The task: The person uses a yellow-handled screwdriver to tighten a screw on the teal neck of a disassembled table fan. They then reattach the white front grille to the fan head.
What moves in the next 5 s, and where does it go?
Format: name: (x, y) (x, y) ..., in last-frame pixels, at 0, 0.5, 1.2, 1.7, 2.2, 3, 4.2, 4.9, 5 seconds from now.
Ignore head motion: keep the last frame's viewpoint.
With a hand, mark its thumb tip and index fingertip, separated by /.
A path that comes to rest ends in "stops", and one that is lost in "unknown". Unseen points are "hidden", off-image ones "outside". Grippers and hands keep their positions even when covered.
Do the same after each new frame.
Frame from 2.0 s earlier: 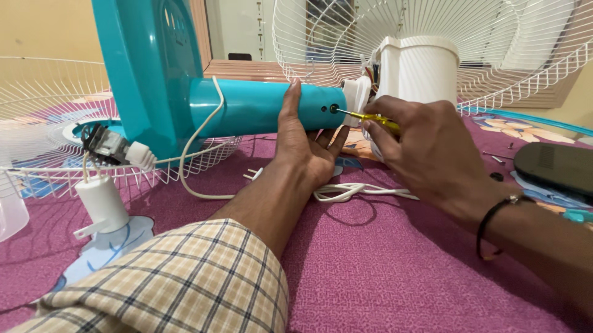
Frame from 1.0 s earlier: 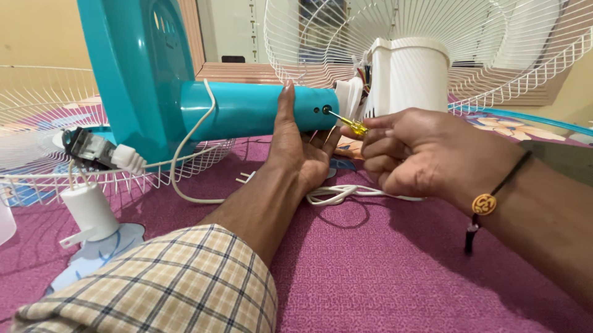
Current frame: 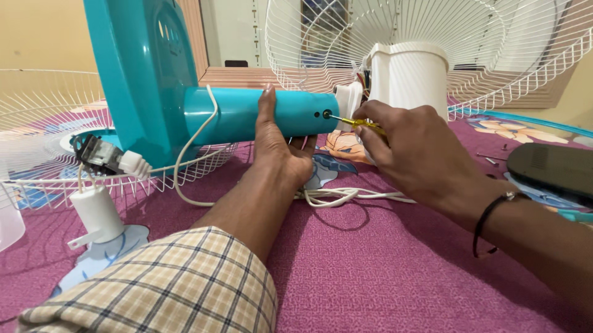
yellow-handled screwdriver: (358, 122) (344, 122) (343, 121) (350, 127) (346, 132) (354, 130) (344, 128) (344, 136) (344, 137)
right hand: (357, 130)/(358, 123) (360, 126)/(356, 125) (367, 134)/(359, 133) (362, 124)/(348, 140) (359, 128)/(358, 132) (353, 139)/(349, 123) (364, 137)/(359, 134) (355, 134)/(339, 144) (353, 133)/(338, 138)

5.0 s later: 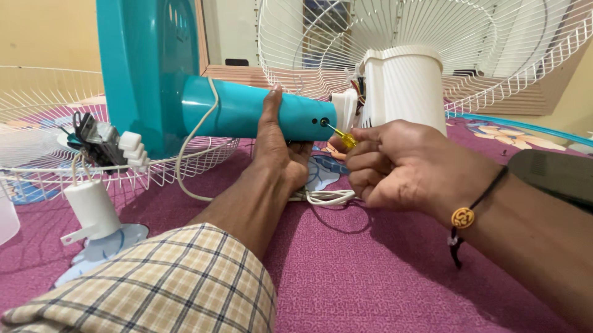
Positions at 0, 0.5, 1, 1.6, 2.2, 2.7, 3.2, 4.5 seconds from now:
yellow-handled screwdriver: (346, 138) (351, 107) (359, 130) (353, 130) (337, 129) (345, 135) (343, 133) (358, 128)
right hand: (355, 134)/(340, 139) (348, 103)/(331, 125) (357, 138)/(356, 122) (361, 136)/(361, 126) (346, 134)/(358, 147) (354, 132)/(337, 141) (355, 133)/(337, 138) (359, 136)/(356, 124)

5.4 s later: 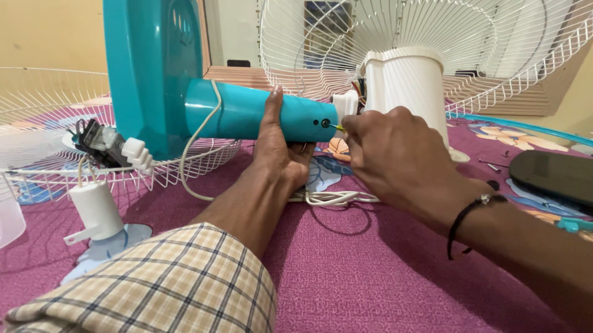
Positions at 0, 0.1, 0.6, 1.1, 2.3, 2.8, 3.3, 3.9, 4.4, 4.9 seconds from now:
yellow-handled screwdriver: (340, 129) (341, 130) (346, 136) (347, 138) (351, 136) (338, 133) (346, 142) (340, 143) (354, 137) (350, 138)
right hand: (353, 135)/(347, 129) (353, 136)/(350, 129) (357, 136)/(348, 151) (362, 142)/(347, 146) (354, 136)/(354, 130) (349, 141)/(349, 141) (358, 140)/(346, 154) (355, 140)/(343, 149) (350, 139)/(350, 131) (353, 139)/(346, 131)

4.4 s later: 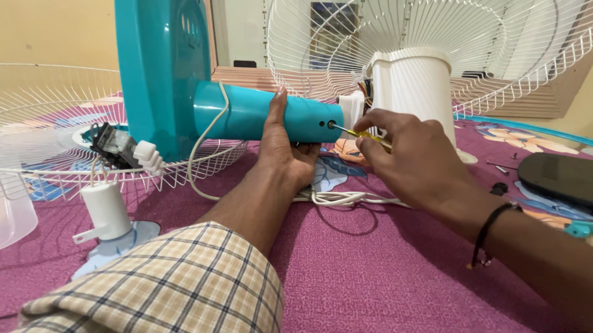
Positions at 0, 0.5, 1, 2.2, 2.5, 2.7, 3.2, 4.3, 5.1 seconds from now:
yellow-handled screwdriver: (362, 136) (358, 137) (347, 134) (360, 138) (360, 137) (363, 137) (363, 133) (347, 133) (357, 143)
right hand: (358, 138)/(358, 130) (361, 138)/(355, 130) (357, 141)/(357, 140) (368, 135)/(348, 145) (362, 139)/(358, 136) (363, 141)/(361, 132) (362, 137)/(360, 129) (354, 135)/(356, 139) (365, 137)/(358, 145)

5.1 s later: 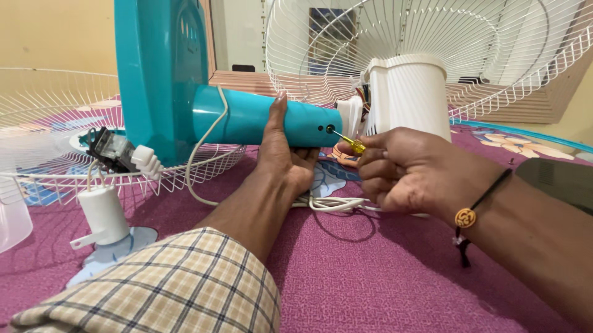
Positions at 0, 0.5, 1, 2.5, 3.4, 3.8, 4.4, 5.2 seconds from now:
yellow-handled screwdriver: (355, 144) (353, 133) (354, 138) (343, 135) (351, 142) (349, 143) (347, 138) (360, 142)
right hand: (363, 139)/(356, 147) (365, 138)/(358, 144) (358, 142)/(350, 131) (351, 137)/(345, 136) (361, 138)/(357, 142) (358, 144)/(340, 145) (359, 127)/(349, 145) (356, 149)/(354, 138)

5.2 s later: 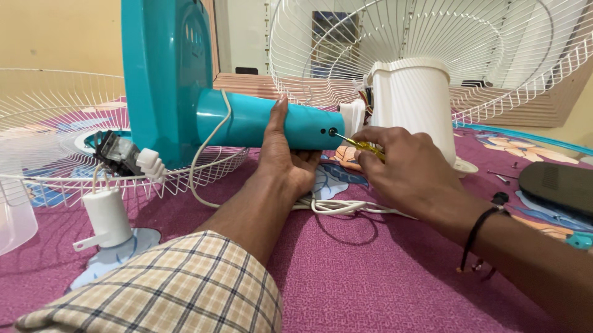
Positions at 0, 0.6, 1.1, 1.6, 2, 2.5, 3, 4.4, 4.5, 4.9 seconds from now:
yellow-handled screwdriver: (361, 145) (349, 136) (347, 139) (347, 142) (356, 138) (358, 144) (356, 144) (351, 148) (351, 147) (360, 149)
right hand: (358, 152)/(356, 142) (364, 145)/(360, 145) (353, 143)/(349, 150) (360, 139)/(337, 144) (365, 140)/(357, 135) (359, 151)/(356, 142) (351, 150)/(350, 139) (359, 141)/(339, 152) (362, 142)/(342, 154) (365, 140)/(357, 161)

